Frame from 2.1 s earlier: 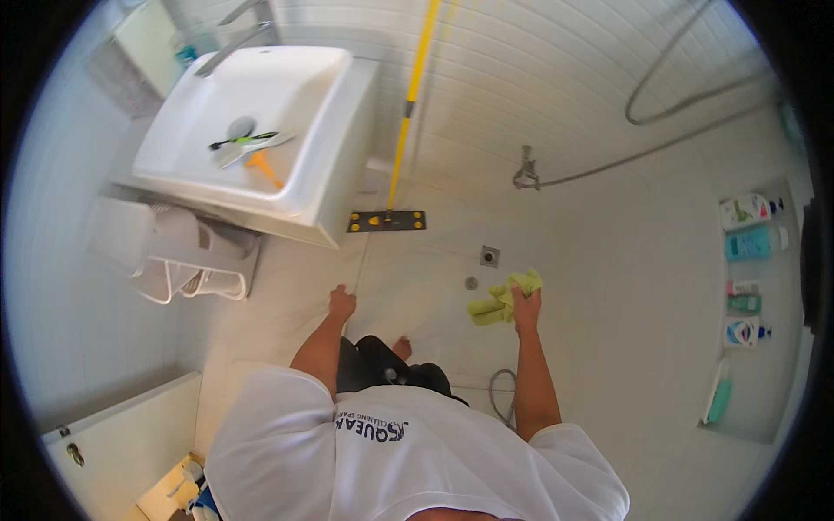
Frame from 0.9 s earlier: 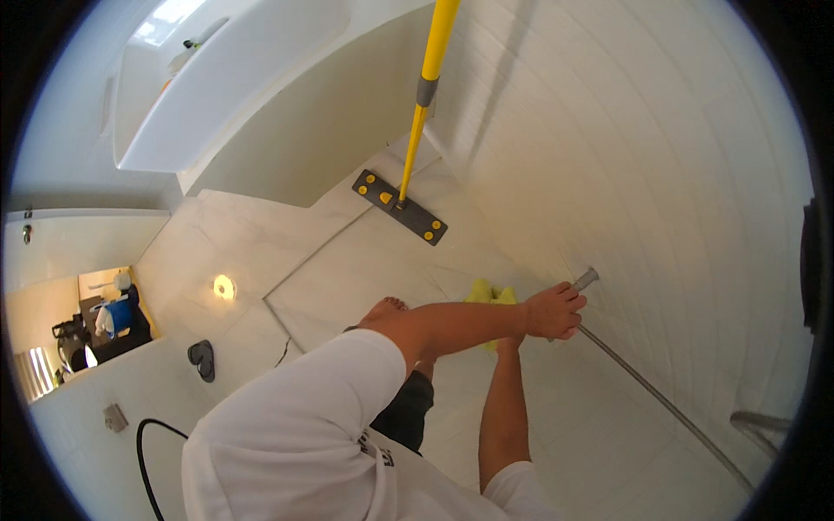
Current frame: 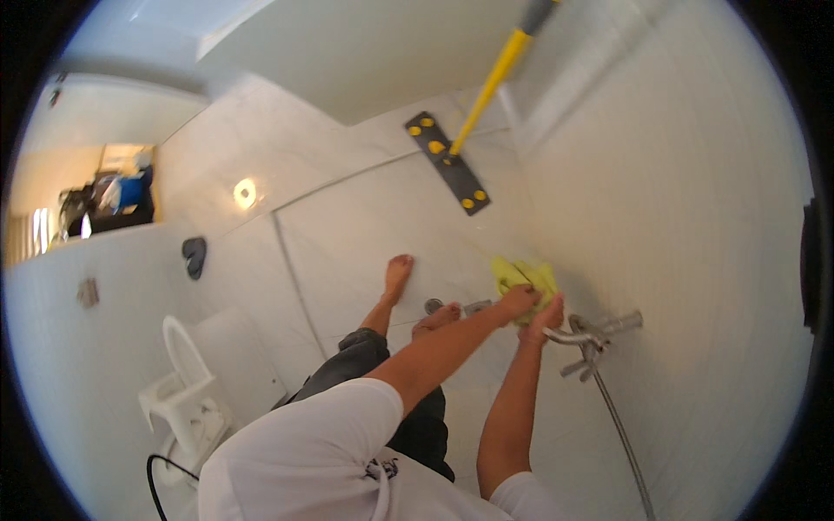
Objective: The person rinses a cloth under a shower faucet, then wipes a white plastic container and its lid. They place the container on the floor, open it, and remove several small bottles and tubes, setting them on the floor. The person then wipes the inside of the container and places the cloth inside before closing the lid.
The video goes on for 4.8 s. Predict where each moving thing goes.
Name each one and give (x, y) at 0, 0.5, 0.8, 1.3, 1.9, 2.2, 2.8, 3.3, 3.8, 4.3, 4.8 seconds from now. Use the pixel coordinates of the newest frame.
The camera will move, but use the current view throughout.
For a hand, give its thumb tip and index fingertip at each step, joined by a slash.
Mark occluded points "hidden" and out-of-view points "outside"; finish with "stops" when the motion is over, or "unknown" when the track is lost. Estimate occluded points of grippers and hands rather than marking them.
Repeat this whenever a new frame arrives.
yellow-green cloth: (525, 280) (512, 285) (529, 294) (514, 293) (517, 307) (520, 296) (515, 300) (523, 315) (529, 321) (520, 323) (525, 332)
left hand: (542, 295)/(535, 292) (547, 322)/(546, 307) (528, 259)/(527, 265) (541, 292)/(538, 308) (517, 298)/(522, 307) (516, 284)/(501, 285) (536, 345)/(541, 329) (525, 283)/(526, 280) (536, 338)/(536, 320) (514, 289)/(511, 279) (495, 290)/(496, 289)
right hand: (559, 294)/(548, 287) (540, 311)/(541, 298) (537, 304)/(544, 289) (547, 286)/(545, 284) (552, 293)/(526, 287) (533, 298)/(533, 300) (537, 300)/(526, 292) (547, 310)/(529, 297) (541, 316)/(526, 304) (551, 313)/(534, 298) (543, 322)/(543, 322)

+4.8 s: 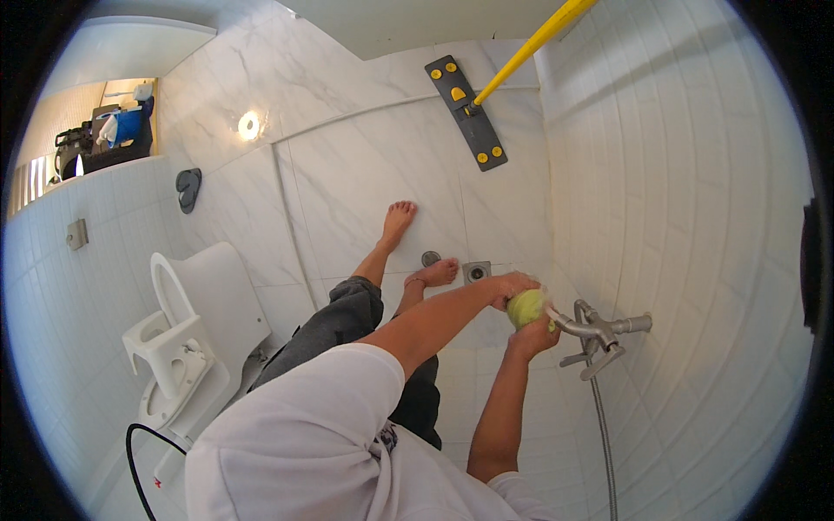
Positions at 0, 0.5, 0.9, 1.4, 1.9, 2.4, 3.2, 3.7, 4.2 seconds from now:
yellow-green cloth: (526, 307) (496, 311) (523, 273) (545, 311) (549, 297) (533, 294) (532, 301) (515, 297) (535, 293)
left hand: (503, 256)/(503, 255) (415, 209)/(409, 204) (500, 247)/(509, 255) (559, 290)/(549, 286) (552, 293)/(539, 290) (542, 260)/(538, 260) (510, 254)/(514, 264) (425, 217)/(418, 206) (540, 268)/(548, 274)
right hand: (548, 302)/(548, 302) (490, 301)/(497, 291) (552, 277)/(542, 268) (555, 300)/(545, 287) (559, 295)/(554, 290) (561, 294)/(547, 279) (523, 303)/(527, 312) (506, 307)/(515, 300) (559, 321)/(554, 316)

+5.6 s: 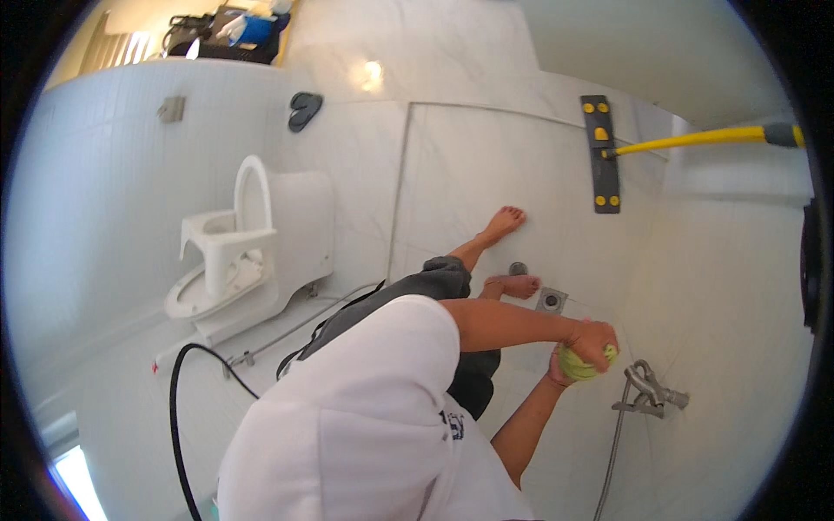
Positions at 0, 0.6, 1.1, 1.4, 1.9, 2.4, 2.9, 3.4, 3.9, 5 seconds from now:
yellow-green cloth: (582, 361) (563, 350) (544, 359) (547, 344) (551, 315) (489, 253) (399, 253) (404, 237) hidden (383, 161)
left hand: (601, 370)/(604, 360) (595, 334)/(589, 353) (581, 332)/(568, 332) (567, 331)/(552, 328) (563, 284)/(562, 288) (497, 216)/(509, 231) (448, 264)/(458, 274) (421, 225)/(432, 225) (427, 196)/(431, 198) (384, 138)/(393, 146)
right hand: (601, 358)/(600, 334) (568, 351)/(567, 347) (503, 354)/(504, 355) (492, 320)/(497, 311) (588, 323)/(589, 312) (494, 247)/(514, 231) (339, 276)/(339, 268) (379, 255)/(381, 254) (382, 229)/(382, 228) (384, 174)/(383, 170)

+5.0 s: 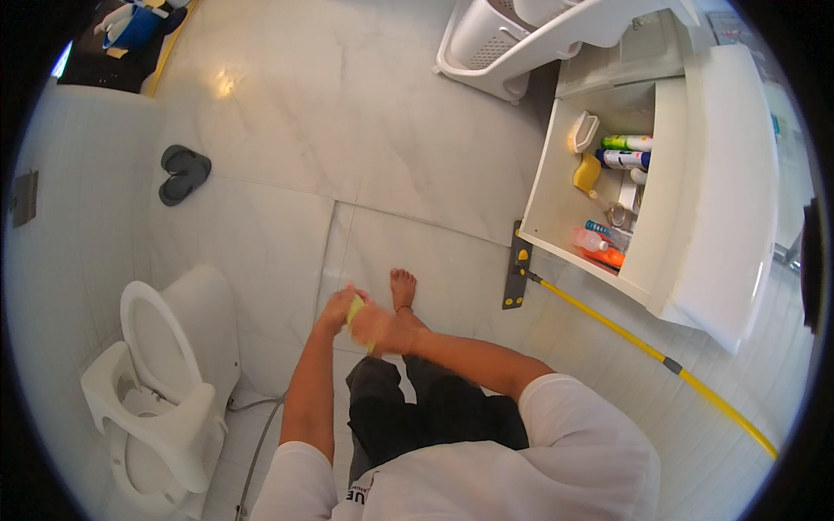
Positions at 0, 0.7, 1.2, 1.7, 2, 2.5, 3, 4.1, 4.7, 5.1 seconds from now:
yellow-green cloth: (358, 319) (495, 209) (540, 175) (539, 124) (516, 201) (435, 200) (419, 16) hidden hidden hidden
left hand: (351, 285)/(362, 295) (444, 241)/(444, 225) (426, 227)/(415, 213) (427, 204)/(414, 187) (405, 220)/(391, 200) (414, 238)/(395, 216) (383, 15)/(353, 20) unknown
right hand: (368, 341)/(363, 332) (515, 200)/(520, 195) (528, 183)/(544, 166) (534, 135)/(539, 123) (513, 204)/(517, 200) (458, 202)/(452, 192) outside/(473, 2) unknown

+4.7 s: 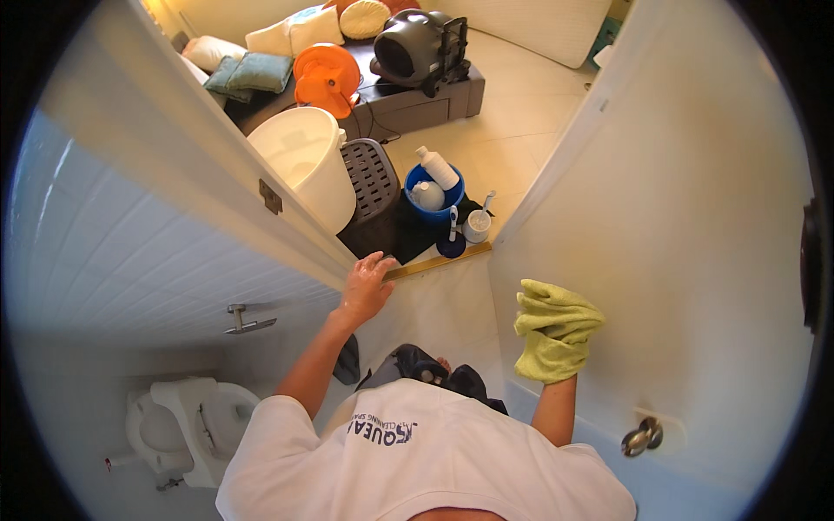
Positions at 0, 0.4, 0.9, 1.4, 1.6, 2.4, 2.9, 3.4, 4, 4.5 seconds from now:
yellow-green cloth: (556, 330) (544, 276) (521, 234) (497, 190) (493, 188) (482, 201) (567, 308) (554, 409) (474, 513) outside
white plastic bucket: (305, 167) (305, 167) (305, 167) (284, 165) (297, 156) (350, 141) (491, 217) (506, 319) (492, 434) outside
white plastic water dipper: (300, 176) (300, 176) (300, 176) (300, 176) (300, 176) (300, 176) (300, 176) (300, 176) (300, 176) (473, 492)
left hand: (391, 285)/(393, 261) (419, 239)/(415, 217) (341, 118)/(318, 96) (335, 152)/(325, 122) (355, 152)/(350, 117) (388, 173)/(390, 156) (459, 310)/(473, 304) (421, 360)/(450, 369) (479, 440)/(494, 454) (465, 493)/(502, 491)
right hand: (536, 310)/(539, 298) (542, 253)/(538, 252) (510, 218)/(512, 222) (493, 169)/(491, 174) (484, 171)/(484, 174) (459, 189)/(463, 178) (531, 269)/(537, 253) (542, 375)/(554, 364) (477, 496)/(491, 493) outside

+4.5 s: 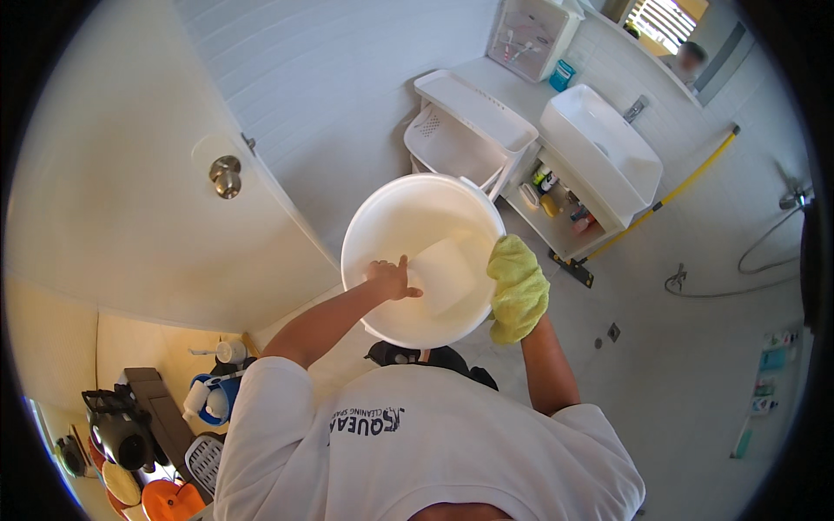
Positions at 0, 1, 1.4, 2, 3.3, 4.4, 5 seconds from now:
yellow-green cloth: (517, 289) (602, 246) (648, 198) (656, 178) (540, 136) (566, 95) (546, 81)
white plastic bucket: (424, 260) (525, 207) (584, 144) (606, 129) (511, 84) (499, 77) (486, 82)
white plastic water dipper: (442, 271) (438, 140) (375, 122) (444, 78) (436, 47) (397, 75) (392, 78)
left hand: (414, 296)/(402, 257) (411, 193)/(402, 202) (379, 176)/(377, 185) (425, 107)/(419, 114) (449, 91)/(441, 91) (435, 116)/(425, 105) (431, 115)/(421, 107)
right hand: (492, 279)/(493, 269) (589, 226)/(593, 219) (640, 170)/(639, 166) (652, 149)/(658, 150) (549, 129)/(536, 117) (559, 60)/(554, 58) (545, 50)/(540, 49)

